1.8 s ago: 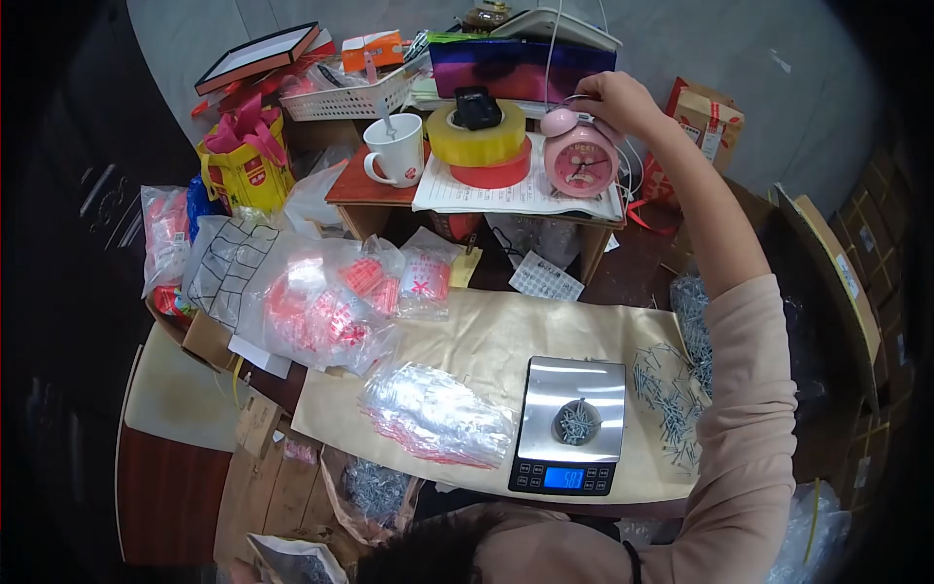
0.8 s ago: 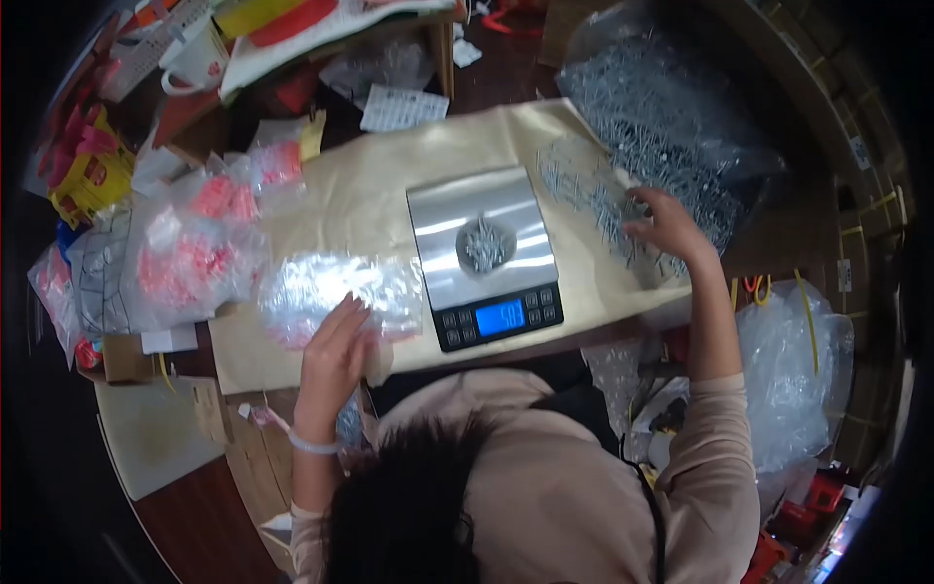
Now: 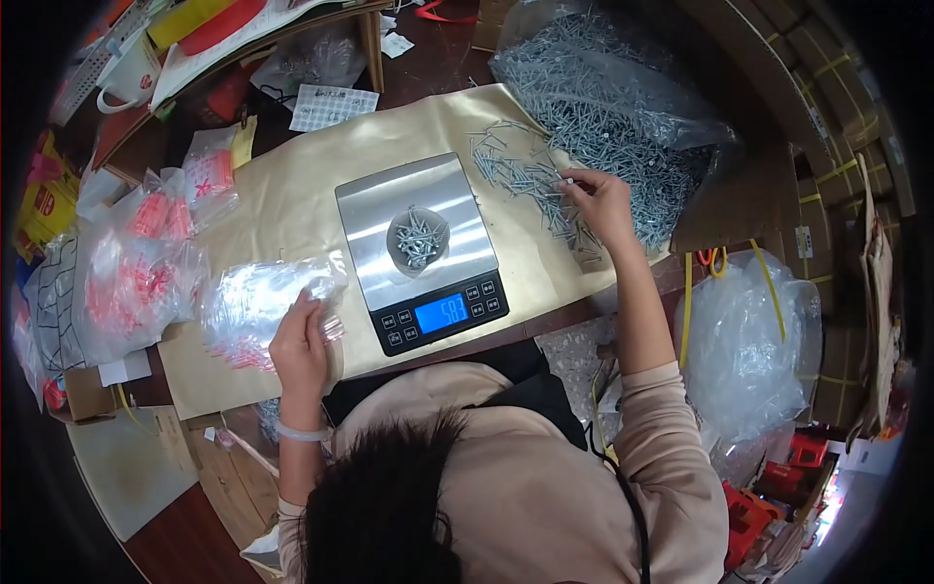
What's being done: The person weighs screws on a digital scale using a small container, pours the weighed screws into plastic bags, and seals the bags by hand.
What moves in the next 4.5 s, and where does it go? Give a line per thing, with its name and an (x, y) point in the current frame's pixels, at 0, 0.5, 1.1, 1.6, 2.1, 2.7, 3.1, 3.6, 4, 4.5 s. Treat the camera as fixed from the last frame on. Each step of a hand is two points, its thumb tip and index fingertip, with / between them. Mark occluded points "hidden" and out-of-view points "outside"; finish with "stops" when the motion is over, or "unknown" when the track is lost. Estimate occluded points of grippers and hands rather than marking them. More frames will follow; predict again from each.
small translucent plastic cup: (417, 241) (417, 241) (417, 241) (417, 241) (417, 241) (401, 249) (337, 305) (326, 288) (382, 232) (397, 228)
small clear zip bag: (311, 289) (312, 316) (429, 368) (450, 394) (390, 364) (329, 323) (336, 329) (329, 322) (298, 315) (375, 357)
bunch of silver screws: (417, 239) (417, 239) (417, 239) (417, 239) (417, 239) (398, 247) (333, 316) (318, 316) (306, 317) hidden
left hand: (315, 310)/(314, 300) (289, 332)/(295, 309) (424, 382)/(417, 372) (425, 414)/(415, 409) (393, 386)/(387, 384) (340, 343)/(338, 337) (335, 336)/(336, 327) (329, 328)/(332, 312) (291, 328)/(292, 324) (366, 374)/(362, 358)
right hand: (562, 186)/(562, 174) (525, 190)/(519, 180) (437, 373)/(422, 350) (470, 362)/(480, 364) (448, 271)/(433, 197) (412, 281)/(391, 222) (363, 312)/(299, 304) (346, 294)/(285, 292) (385, 264)/(368, 201) (393, 369)/(392, 357)

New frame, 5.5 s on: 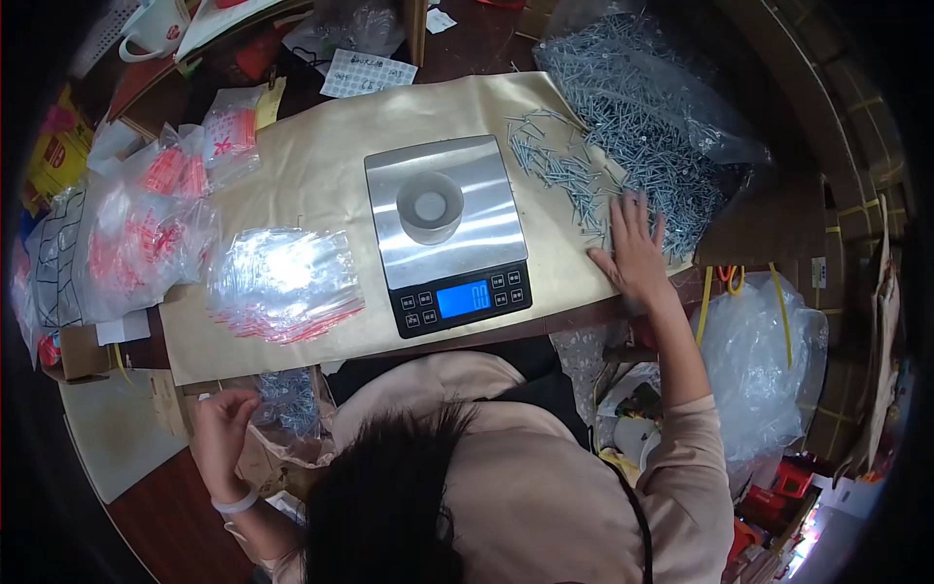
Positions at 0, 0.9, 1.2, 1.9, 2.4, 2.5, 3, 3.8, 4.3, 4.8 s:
digital scale: (447, 235) (447, 235) (447, 235) (447, 235) (447, 235) (447, 235) (446, 236) (443, 236) (395, 248) (398, 246)
bunch of silver screws: hidden (554, 164) (595, 133) (444, 212) (426, 218) stops
left hand: (255, 402)/(255, 398) (335, 332)/(339, 317) (353, 314)/(355, 288) (480, 233)/(426, 148) (361, 282)/(345, 233) (331, 307)/(323, 276) (346, 314)/(344, 314) (403, 296)/(361, 243) (345, 306)/(310, 265) (346, 305)/(311, 264)
right hand: (589, 248)/(616, 196) (542, 168)/(550, 151) (590, 105)/(574, 114) (440, 161)/(436, 166) (577, 174)/(570, 175) (586, 192)/(584, 191) (523, 216)/(513, 170) (509, 225)/(513, 222) (479, 203)/(481, 163) (448, 152)/(447, 138)

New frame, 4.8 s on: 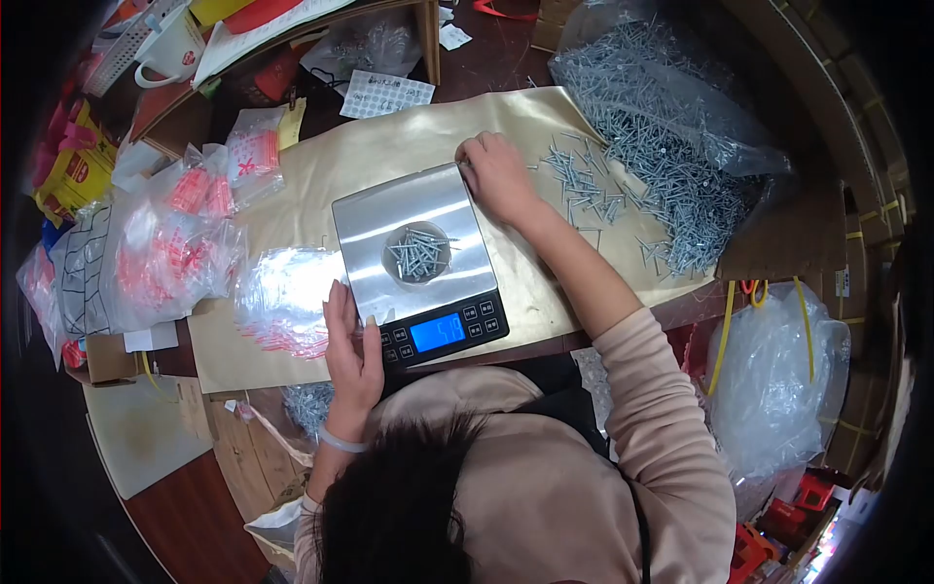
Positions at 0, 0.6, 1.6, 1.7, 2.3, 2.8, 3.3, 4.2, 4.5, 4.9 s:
digital scale: (419, 267) (442, 258) stops
small clear zip bag: hidden hidden hidden hidden (350, 301) (346, 305) (382, 377) (456, 409) (491, 407) (424, 365)
left hand: (368, 324)/(335, 284) (393, 311)/(362, 265) (347, 327)/(343, 315) (346, 336)/(339, 320) (340, 334)/(340, 327) (331, 336)/(334, 324) (377, 359)/(361, 360) (461, 421)/(458, 410) (455, 417)/(439, 413) (413, 384)/(392, 384)
right hand: (467, 172)/(466, 158) (568, 153)/(553, 159) (552, 167)/(540, 180) (549, 164)/(537, 173) (482, 180)/(462, 167) (451, 185)/(424, 172) (431, 236)/(439, 222) (461, 411)/(467, 413) (490, 366)/(500, 375) (478, 229)/(478, 237)

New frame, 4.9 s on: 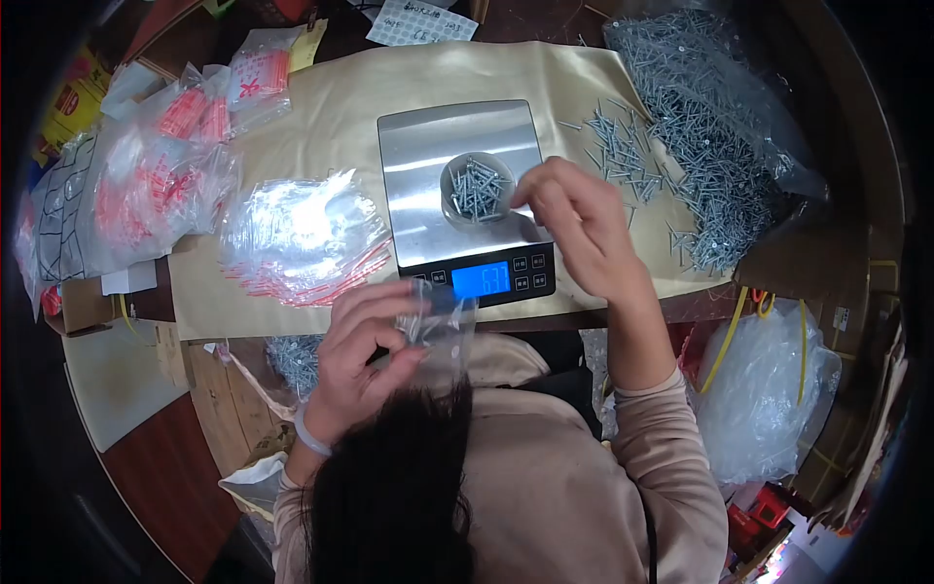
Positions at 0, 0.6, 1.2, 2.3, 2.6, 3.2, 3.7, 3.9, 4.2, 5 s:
small translucent plastic cup: (477, 190) (491, 180) (480, 211) (496, 203) stops
small clear zip bag: (441, 333) (418, 282) (459, 245) (447, 247) (470, 288) (468, 302) hidden hidden hidden hidden
bunch of silver screws: (477, 190) (489, 175) hidden (442, 257) (450, 270) (468, 298) hidden hidden hidden hidden
left hand: (425, 355)/(401, 353) (427, 306)/(423, 297) (462, 249)/(482, 227) (409, 256)/(414, 247) (457, 308)/(458, 286) (425, 325)/(408, 320) (283, 364)/(276, 369) (308, 338)/(301, 343) (324, 330)/(319, 328) (356, 327)/(353, 323)
right hand: (533, 185)/(526, 193) (482, 222)/(493, 138) (495, 222)/(461, 188) (486, 244)/(496, 198) (482, 304)/(504, 292) (507, 323)/(526, 295) (599, 188)/(632, 151) (587, 154)/(608, 111) (585, 157)/(599, 134) (604, 90)/(598, 99)

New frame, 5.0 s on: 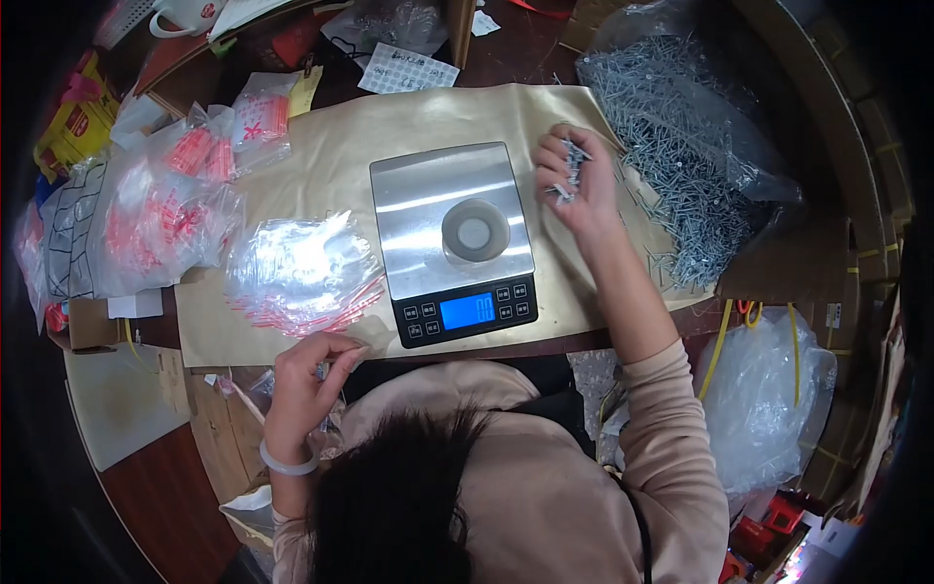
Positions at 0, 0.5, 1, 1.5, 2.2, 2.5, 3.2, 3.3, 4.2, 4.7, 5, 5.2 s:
small clear zip bag: hidden hidden hidden (347, 273) (390, 300) (370, 324) (361, 359) (372, 358) (476, 397) (456, 351) (433, 362) (432, 361)
bunch of silver screws: (569, 168) (470, 238) stops
left hand: (354, 353)/(351, 350) (354, 350)/(354, 344) (351, 299)/(357, 286) (338, 296)/(340, 282) (347, 314)/(344, 307) (343, 326)/(343, 325) (366, 349)/(351, 352) (379, 350)/(365, 348) (471, 414)/(457, 402) (444, 394)/(429, 390) stops
right hand: (571, 127)/(566, 136) (477, 198)/(468, 220) (616, 180)/(600, 177) (606, 237)/(625, 226) (524, 238)/(528, 221) (581, 207)/(578, 182) (599, 207)/(610, 202) (590, 207)/(596, 199) (481, 377)/(486, 380) (513, 247)/(508, 225) (587, 188)/(602, 175) (594, 179)/(607, 179)

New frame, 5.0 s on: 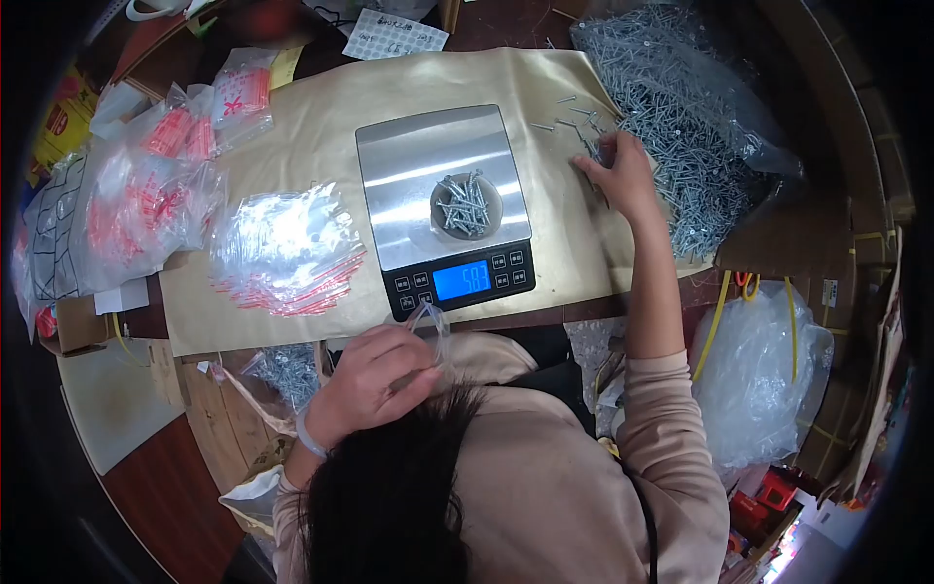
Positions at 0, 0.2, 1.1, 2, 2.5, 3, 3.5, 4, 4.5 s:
small translucent plastic cup: (466, 207) (466, 207) (466, 207) (466, 207) (461, 213) (458, 242) (474, 207) (484, 184) (464, 176)
small clear zip bag: (428, 336) (427, 334) (412, 335) (373, 297) (414, 284) (440, 273) (419, 267) (422, 262) (408, 263)
bunch of silver screws: (464, 206) (464, 206) (464, 206) (464, 206) (458, 210) (441, 217) (422, 225) (429, 239) (413, 275)
left hand: (437, 375)/(427, 367) (435, 373)/(426, 366) (417, 363)/(414, 358) (368, 319)/(362, 314) (416, 314)/(414, 304) (443, 280)/(455, 264) (418, 262)/(424, 247) (415, 261)/(420, 252) (394, 275)/(392, 261)
right hand: (584, 153)/(599, 140) (590, 144)/(604, 145) (468, 195)/(461, 186) (545, 215)/(502, 174) (464, 247)/(467, 172) (484, 255)/(435, 225) (505, 230)/(473, 174) (499, 211)/(494, 137) (456, 251)/(455, 219)

